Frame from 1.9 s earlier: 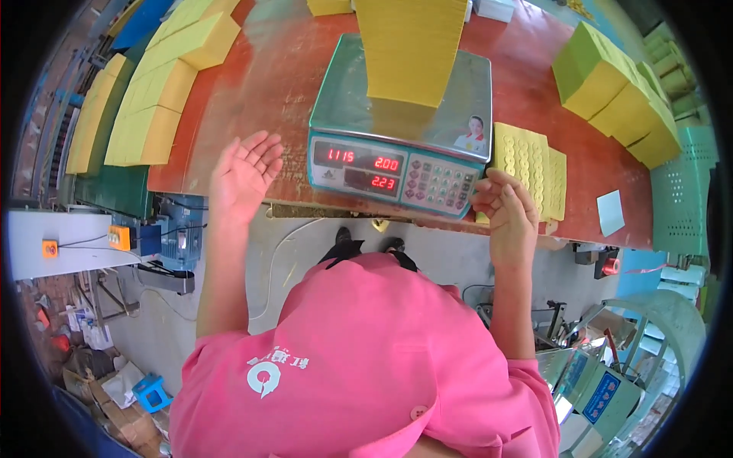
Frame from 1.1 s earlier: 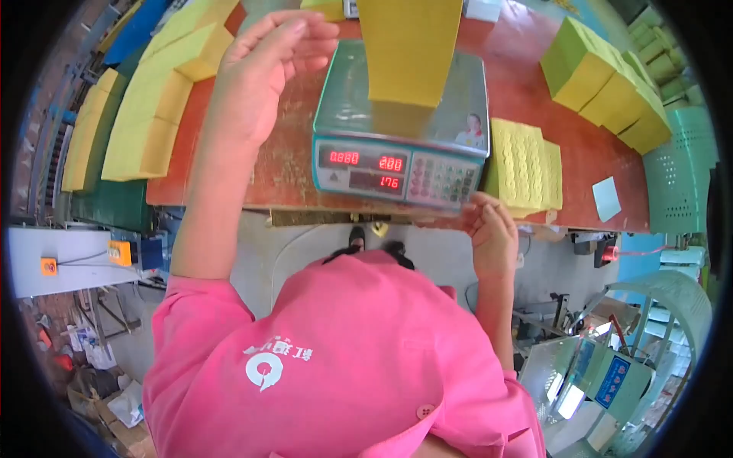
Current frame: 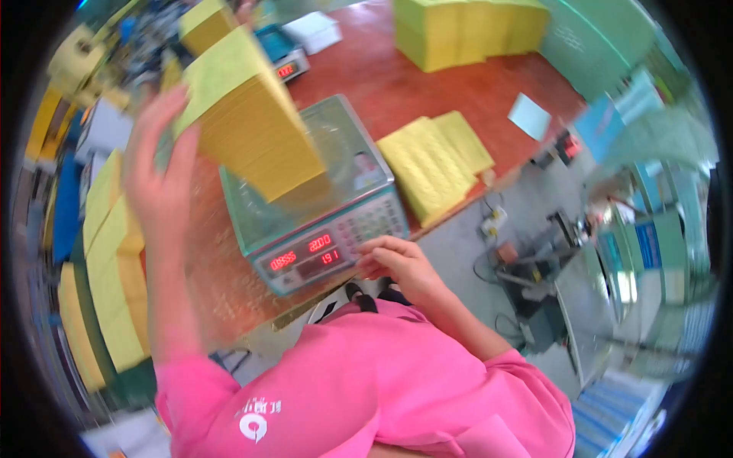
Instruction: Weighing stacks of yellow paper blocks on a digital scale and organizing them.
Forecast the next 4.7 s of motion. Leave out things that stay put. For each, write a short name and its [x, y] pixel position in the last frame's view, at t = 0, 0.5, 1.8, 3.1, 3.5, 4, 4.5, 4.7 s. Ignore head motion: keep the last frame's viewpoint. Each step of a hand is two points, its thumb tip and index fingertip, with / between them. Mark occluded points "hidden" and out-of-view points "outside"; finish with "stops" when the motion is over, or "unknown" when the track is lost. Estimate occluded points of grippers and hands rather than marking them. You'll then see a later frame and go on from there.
thin sheaf of yellow paper: [465, 142] [456, 145] [274, 35] [225, 67] [225, 69] hidden hidden hidden
left hand: [202, 133]/[196, 104] [496, 218]/[502, 197] [236, 56]/[247, 73] [193, 86]/[198, 104] [165, 148]/[180, 156] [197, 257]/[212, 256] [167, 206]/[185, 202] [145, 152]/[154, 144]
right hand: [379, 250]/[365, 249] [475, 154]/[475, 136] [342, 24]/[324, 19] [256, 42]/[262, 40] [301, 29]/[293, 40] [388, 110]/[369, 125] [374, 105]/[358, 117] [353, 90]/[338, 103]

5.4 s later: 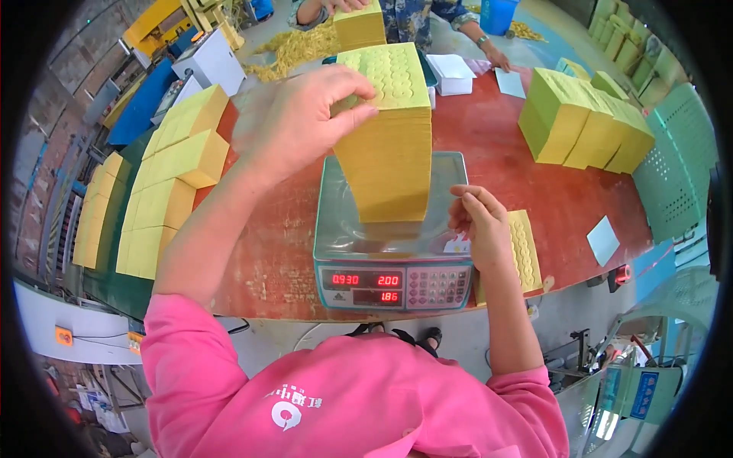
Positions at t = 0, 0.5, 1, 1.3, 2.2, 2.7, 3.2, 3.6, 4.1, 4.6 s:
tall yellow paper stack: [387, 143] [387, 143] [387, 143] [387, 143] [387, 143] [361, 152] [385, 185] [455, 141] [486, 108] [523, 108]
thin sheaf of yellow paper: [387, 76] [380, 74] [408, 77] [526, 192] [541, 237] [546, 255] stops
left hand: [364, 112]/[365, 98] [359, 109]/[357, 99] [390, 112]/[397, 107] [517, 284]/[532, 268] [229, 177]/[246, 168] [352, 96]/[358, 112] [353, 139]/[368, 157] [408, 108]/[413, 110] [476, 79]/[478, 91] [528, 80]/[523, 97]
right hand: [467, 196]/[454, 192] [473, 203]/[460, 199] [515, 165]/[481, 165] [560, 215]/[550, 192] [509, 178]/[499, 164] [426, 134]/[408, 137] [432, 273]/[415, 273] [512, 203]/[495, 203] [517, 139]/[504, 140] [548, 178]/[542, 167]

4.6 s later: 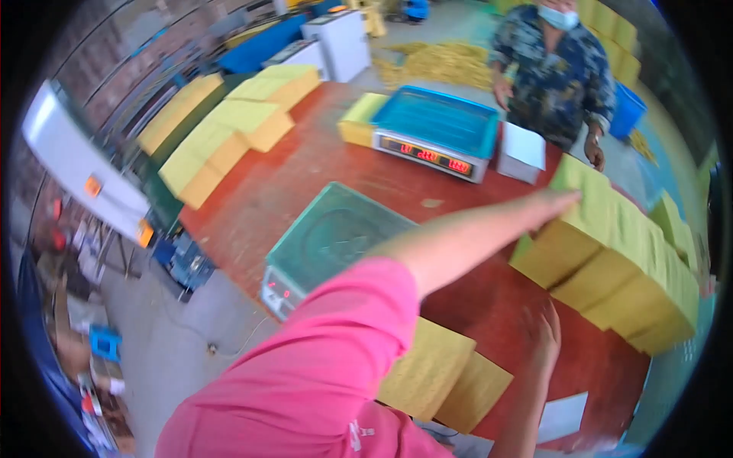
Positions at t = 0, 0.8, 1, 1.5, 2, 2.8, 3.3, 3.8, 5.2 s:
yellow paper block: [192, 181] [193, 185] [197, 189] [213, 225] [239, 289] [334, 245] [331, 268] stops
yellow paper block: [220, 147] [220, 147] [220, 147] [220, 147] [220, 147] [220, 147] [227, 156] [209, 236] [311, 195]
left hand: [580, 193]/[570, 210] [197, 174]/[190, 164] [199, 183]/[193, 169] [211, 235]/[204, 205] [224, 303]/[218, 260] [262, 228]/[289, 245] [226, 162]/[223, 140] [193, 248]/[201, 218] [274, 153]/[319, 157]
right hand: [541, 317]/[548, 300] [231, 255]/[229, 252] [213, 227]/[219, 226] [224, 231]/[236, 219] [236, 332]/[242, 310] [324, 285]/[328, 244] [218, 232]/[218, 207] [211, 228]/[227, 213] [383, 218]/[376, 215]

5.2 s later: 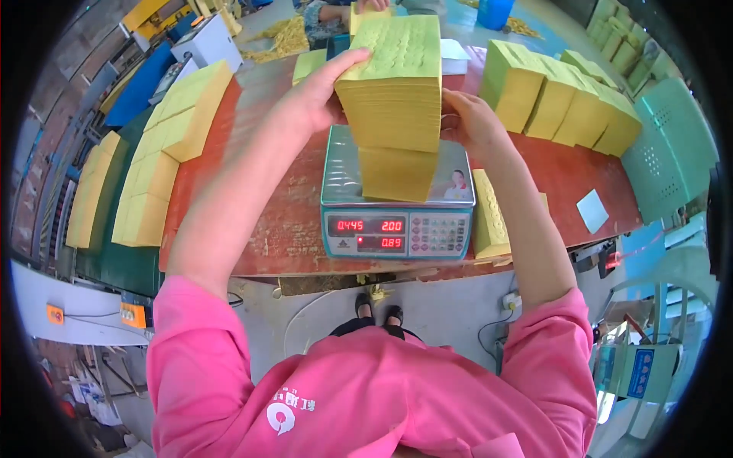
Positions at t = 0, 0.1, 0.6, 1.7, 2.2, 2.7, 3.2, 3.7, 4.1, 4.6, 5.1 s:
thin sheaf of yellow paper: [543, 204] [543, 204] [543, 204] [543, 204] [543, 204] [543, 204] [543, 204] [523, 212] [541, 244] [531, 183] [392, 40]
left hand: [370, 49]/[375, 64] [370, 56]/[378, 71] [379, 67]/[379, 77] [266, 176]/[272, 169] [265, 240]/[271, 234] [280, 215]/[292, 208] [490, 252]/[498, 248] [537, 246]/[539, 243] [542, 281]/[548, 272] [510, 189]/[508, 175] [357, 30]/[352, 46]
right hand: [446, 89]/[430, 96] [444, 98]/[429, 105] [446, 105]/[431, 109] [498, 192]/[488, 177] [483, 252]/[472, 240] [487, 268]/[477, 258] [474, 290]/[465, 281] [535, 300]/[527, 292] [555, 262]/[546, 260] [575, 206]/[568, 190] [439, 41]/[434, 35]

